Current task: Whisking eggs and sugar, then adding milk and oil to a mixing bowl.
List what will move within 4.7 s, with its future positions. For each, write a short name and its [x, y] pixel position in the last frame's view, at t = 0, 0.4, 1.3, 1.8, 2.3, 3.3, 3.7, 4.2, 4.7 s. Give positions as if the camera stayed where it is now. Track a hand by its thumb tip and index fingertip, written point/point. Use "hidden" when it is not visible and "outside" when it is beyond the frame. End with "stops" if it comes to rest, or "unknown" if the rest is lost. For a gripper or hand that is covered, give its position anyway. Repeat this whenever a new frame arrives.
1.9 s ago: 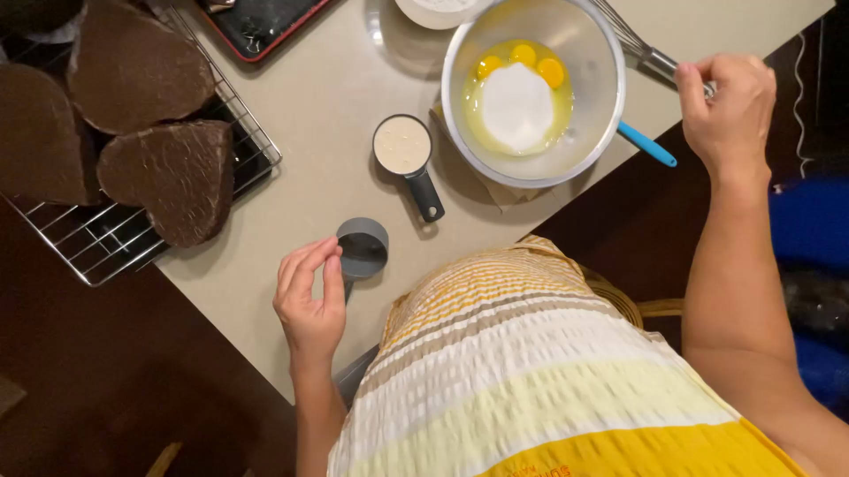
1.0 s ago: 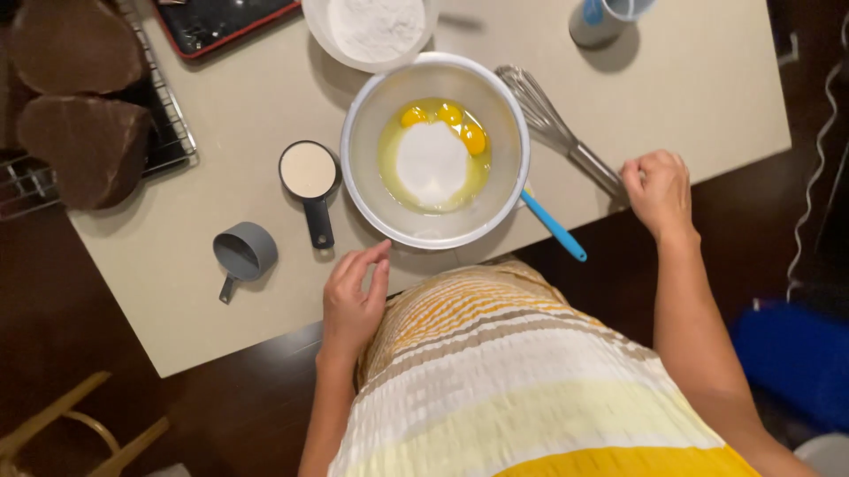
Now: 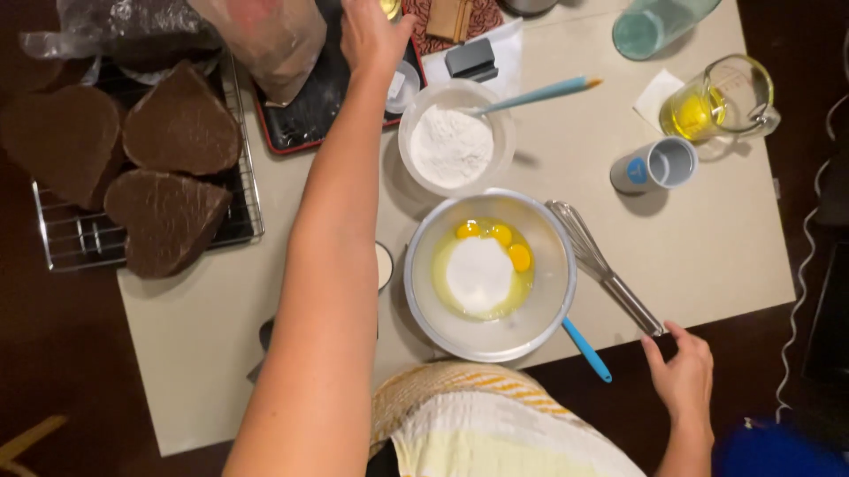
jar with gold lid: [387, 8] [348, 52] [341, 104] [325, 124] stops
jar with red lid: hidden [377, 10] [370, 64] [366, 91] [360, 133] stops
small clear plastic cup: [399, 87] [399, 87] [399, 87] hidden hidden [410, 364] [456, 331] [466, 323] [450, 323]
left hand: [403, 14]/outside [368, 59]/[317, 17] [354, 109]/[304, 69] [345, 136]/[277, 95] [333, 234]/[277, 205] [384, 347]/[378, 299] [415, 361]/[376, 287] [445, 368]/[395, 316] [449, 358]/[405, 304]
right hand: [645, 339]/[669, 324] [666, 213]/[679, 198] unknown

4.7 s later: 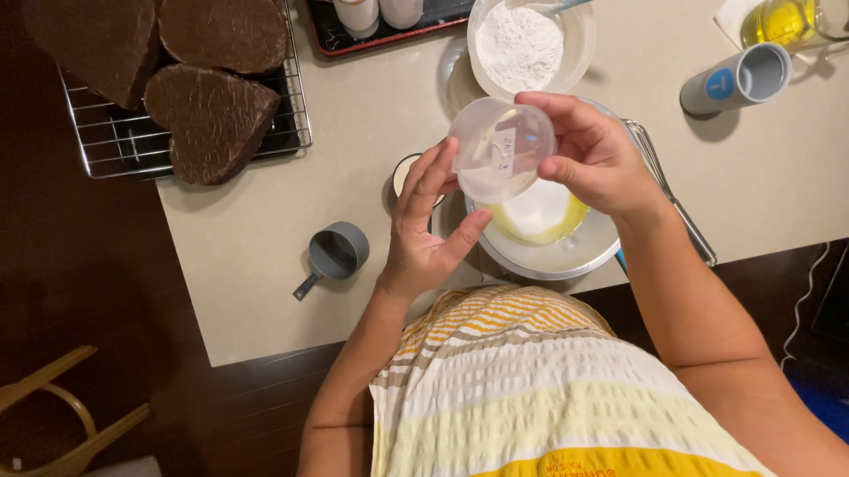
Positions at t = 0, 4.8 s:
small clear plastic cup: [501, 150] [416, 166]
left hand: [487, 215]/[451, 143] [390, 125]/[391, 130]

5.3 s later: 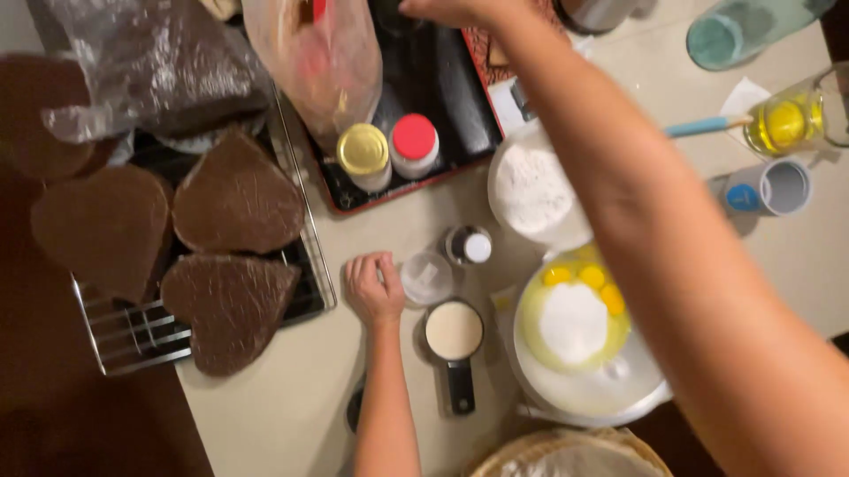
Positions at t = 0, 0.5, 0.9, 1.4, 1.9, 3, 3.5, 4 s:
glass jar with silver lid: hidden [449, 31] [733, 82] [709, 83] [709, 110] stops
left hand: [384, 254]/[386, 258] [382, 269]/[383, 270] [389, 273]/[388, 275] [398, 277]/[396, 280] [390, 282]/[388, 287] outside unknown
right hand: [389, 0]/outside [469, 54]/[485, 28] [719, 97]/[733, 52] [707, 79]/[744, 25] [771, 230]/[796, 253] [725, 369]/[732, 375] [727, 353]/[737, 359] [762, 332]/[769, 346]

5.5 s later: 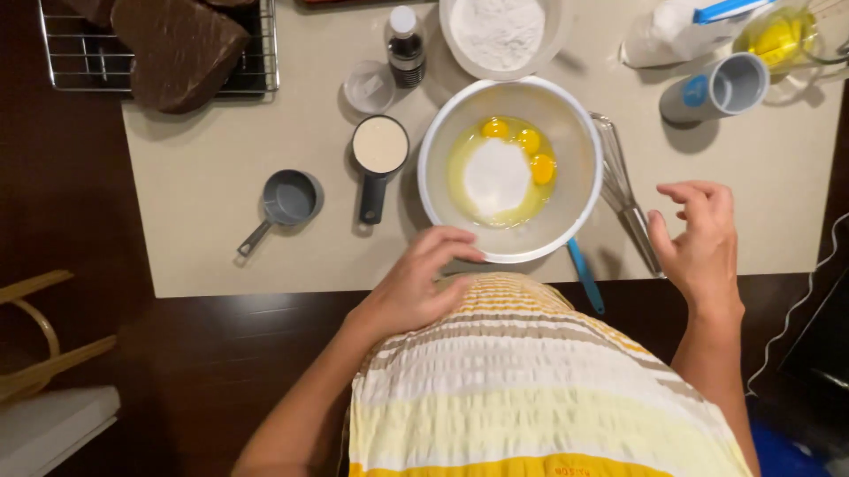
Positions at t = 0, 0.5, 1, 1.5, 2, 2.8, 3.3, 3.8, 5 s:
metal whisk: [629, 205] [629, 205] [629, 205] [629, 205] [698, 197] [521, 158] [536, 174] [559, 198] [521, 210]
metal mixing bowl: [509, 170] [509, 170] [509, 170] [509, 170] [509, 170] [473, 158] stops
left hand: [458, 282]/[464, 272] [376, 242]/[380, 209] [390, 229]/[378, 240] [400, 224]/[404, 202] [406, 220]/[387, 184] [405, 213]/[382, 173] [406, 213]/[383, 174] stops
right hand: [656, 211]/[662, 194] [614, 228]/[638, 181] [571, 261]/[586, 234] [607, 236]/[640, 211] [683, 244]/[703, 237] [563, 195]/[564, 165] [578, 210]/[580, 183] [599, 245]/[603, 214] [569, 243]/[567, 210]

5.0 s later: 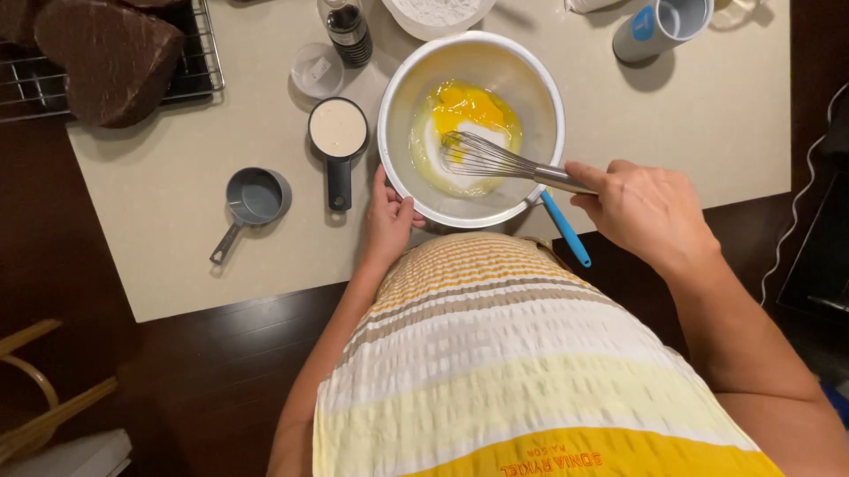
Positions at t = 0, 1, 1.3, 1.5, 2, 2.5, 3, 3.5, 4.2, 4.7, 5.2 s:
metal whisk: [528, 168] [572, 133] [572, 123] [572, 101] [586, 97] [557, 97] [588, 113] [601, 140] [556, 92] [576, 120] [602, 77]
right hand: [580, 197]/[573, 164] [650, 72]/[627, 108] [655, 53]/[631, 90] [671, 42]/[644, 77] [651, 28]/[632, 63] [657, 39]/[632, 73] [655, 41]/[640, 75] [677, 79]/[660, 113] [654, 44]/[627, 72] [643, 42]/[633, 83] [700, 15]/[667, 54]

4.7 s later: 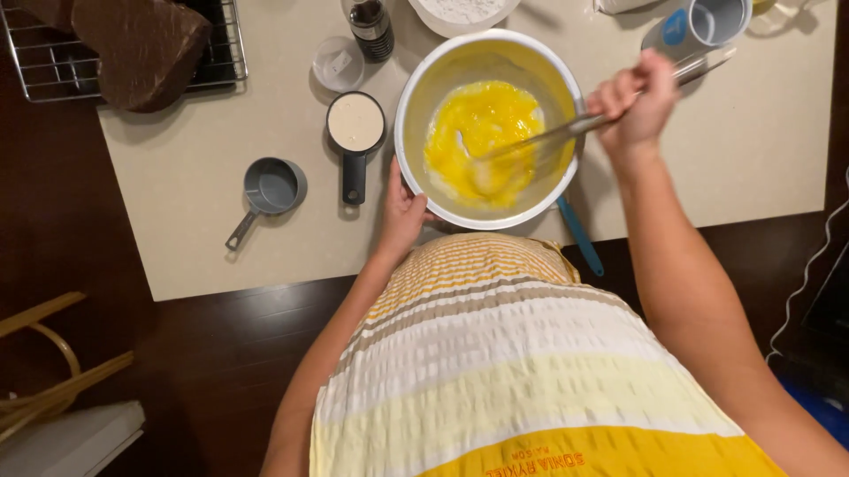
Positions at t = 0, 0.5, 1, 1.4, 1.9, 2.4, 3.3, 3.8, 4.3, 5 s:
metal whisk: [584, 125] [612, 82] [568, 115] [570, 123] [613, 83] [560, 109] [554, 104] [587, 113] [582, 88] [555, 104]
right hand: [657, 47]/[646, 89] [718, 20]/[683, 60] [667, 53]/[646, 86] [648, 53]/[634, 87] [701, 37]/[672, 75] [669, 57]/[641, 85] [655, 55]/[630, 84] [646, 37]/[639, 71] [702, 33]/[667, 75] [664, 44]/[641, 78]

